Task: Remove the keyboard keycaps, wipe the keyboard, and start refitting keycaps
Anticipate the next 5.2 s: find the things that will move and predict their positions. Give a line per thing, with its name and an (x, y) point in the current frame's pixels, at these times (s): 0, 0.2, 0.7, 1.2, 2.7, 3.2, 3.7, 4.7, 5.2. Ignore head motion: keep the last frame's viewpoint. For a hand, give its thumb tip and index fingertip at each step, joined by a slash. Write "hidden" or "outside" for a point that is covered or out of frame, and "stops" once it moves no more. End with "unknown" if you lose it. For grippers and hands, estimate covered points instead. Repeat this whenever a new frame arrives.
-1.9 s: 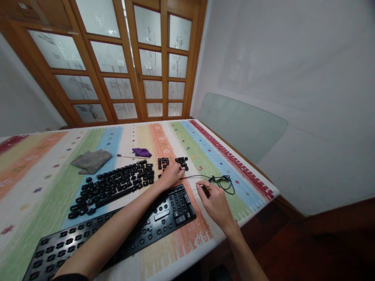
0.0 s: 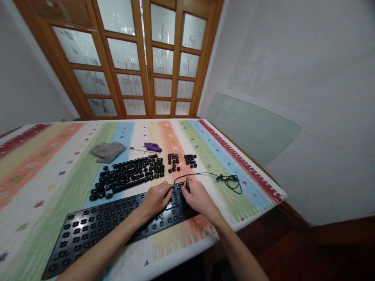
black wire keycap puller: (187, 185) (192, 183) (197, 185) (203, 184) (241, 183) (238, 184) (236, 186) (209, 202) (197, 193)
black keycap: hidden (189, 188) (190, 187) (194, 182) hidden (190, 165) (190, 164) hidden hidden
left hand: (171, 190)/(175, 189) (172, 190)/(176, 190) (190, 191)/(185, 195) (196, 185)/(193, 189) (215, 196)/(213, 195) (189, 168)/(190, 167) (188, 168)/(189, 168) (187, 173)/(189, 173) (188, 184)/(190, 184)
right hand: (184, 186)/(183, 192) (187, 183)/(186, 188) (194, 183)/(192, 187) (198, 180)/(195, 182) (237, 177)/(236, 180) (234, 178)/(231, 180) (228, 180)/(227, 183) (201, 199)/(200, 205) (194, 194)/(192, 197)

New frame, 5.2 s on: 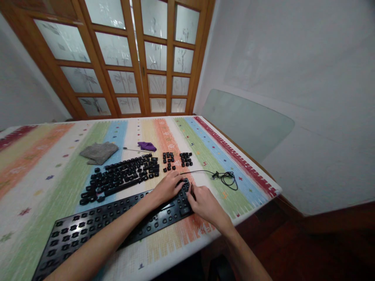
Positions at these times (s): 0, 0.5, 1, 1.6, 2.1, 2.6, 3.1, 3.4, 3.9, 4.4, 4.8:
black wire keycap puller: (192, 191) (203, 183) (206, 182) (201, 182) (211, 181) (213, 184) (213, 185) (210, 190) (193, 209) (189, 214) (187, 214)
black keycap: (191, 198) (195, 193) (196, 185) (193, 177) (190, 166) stops
left hand: (183, 183)/(185, 183) (187, 188)/(189, 186) (199, 186)/(193, 189) (195, 178)/(192, 185) (190, 168)/(190, 170) (190, 168)/(189, 172) (188, 168)/(187, 173) (183, 181)/(184, 183) (182, 219)/(179, 216) stops
right hand: (188, 193)/(187, 196) (196, 178)/(197, 185) (200, 178)/(199, 183) (197, 178)/(194, 180) (207, 176)/(203, 177) (208, 179)/(205, 181) (209, 180)/(206, 183) (207, 184)/(205, 194) (191, 212)/(189, 211) (188, 214)/(190, 211) (187, 216)/(187, 210)

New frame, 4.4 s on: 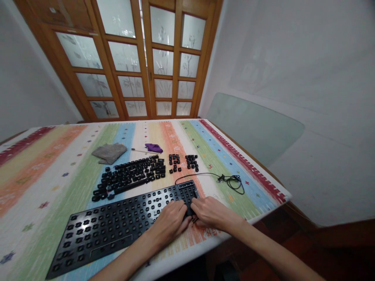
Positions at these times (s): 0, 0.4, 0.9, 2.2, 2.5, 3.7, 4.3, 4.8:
black wire keycap puller: (195, 215) (193, 216) (197, 212) (195, 171) (196, 187) (205, 164) (203, 157) (202, 157)
long black keycap: hidden hidden (189, 207) (192, 171) stops
long black keycap: (197, 194) (197, 194) (197, 194) (197, 194) (195, 193) (201, 167) (198, 161) (199, 161)
left hand: (188, 218)/(186, 217) (188, 218)/(187, 216) (188, 213)/(187, 212) (182, 208)/(185, 198) (182, 208)/(186, 200) stops
right hand: (194, 215)/(196, 213) (193, 218)/(193, 212) (194, 213)/(192, 207) (195, 173)/(193, 170) (194, 187)/(201, 190) (200, 167)/(205, 172) (197, 159)/(202, 165) (197, 162)/(198, 159)

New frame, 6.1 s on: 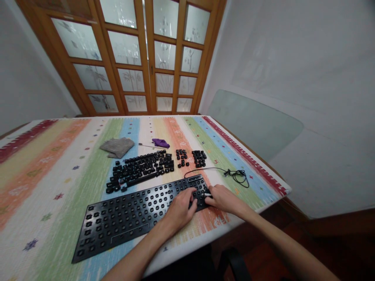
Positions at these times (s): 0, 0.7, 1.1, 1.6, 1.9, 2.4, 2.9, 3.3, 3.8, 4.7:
black wire keycap puller: (208, 195) (207, 195) (206, 193) (207, 192) (209, 196) (209, 196) (216, 178) (211, 157) (210, 157) hidden
long black keycap: hidden hidden hidden (205, 197) (207, 193) (210, 186) (212, 180) (207, 162) (206, 162) hidden
right hand: (207, 197)/(211, 197) (207, 198)/(210, 197) (207, 197)/(211, 197) (207, 196)/(212, 197) (209, 198)/(212, 198) (208, 197)/(212, 197) (212, 180)/(217, 184) (207, 161)/(211, 165) (205, 162)/(208, 162) unknown

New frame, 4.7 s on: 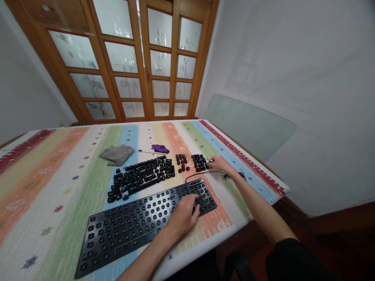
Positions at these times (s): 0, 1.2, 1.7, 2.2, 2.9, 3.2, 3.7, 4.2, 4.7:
black wire keycap puller: hidden (211, 163) (201, 193) (184, 201) (162, 191) (152, 186) (89, 168) (91, 176) (93, 176)
left hand: (197, 207)/(200, 199) (197, 207)/(201, 200) (194, 198)/(195, 190) (172, 206)/(174, 206) (155, 193)/(154, 186) (150, 186)/(153, 183) (98, 163)/(99, 165) (98, 172)/(97, 173) (98, 175)/(97, 172)

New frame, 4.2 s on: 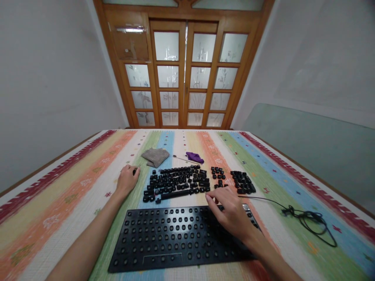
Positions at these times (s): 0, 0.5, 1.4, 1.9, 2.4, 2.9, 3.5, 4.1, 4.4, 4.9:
purple cleaning cloth: (195, 158) (195, 158) (195, 158) (192, 157) (191, 154) (157, 153) (127, 217) (131, 202) (131, 206) (141, 203)
left hand: (140, 169)/(138, 170) (139, 171)/(138, 169) (138, 172)/(140, 170) (135, 180)/(138, 177) (132, 186)/(135, 183) (136, 192)/(138, 190) (128, 214)/(134, 209) (130, 213)/(132, 211) (130, 213)/(134, 209) (129, 213)/(137, 207)
right hand: (209, 197)/(207, 200) (201, 213)/(200, 219) (194, 202)/(194, 204) (192, 159)/(193, 155) (191, 156)/(193, 152) (162, 155)/(159, 152) (130, 221)/(131, 216) (134, 206)/(136, 203) (136, 219)/(136, 213) (134, 227)/(136, 226)

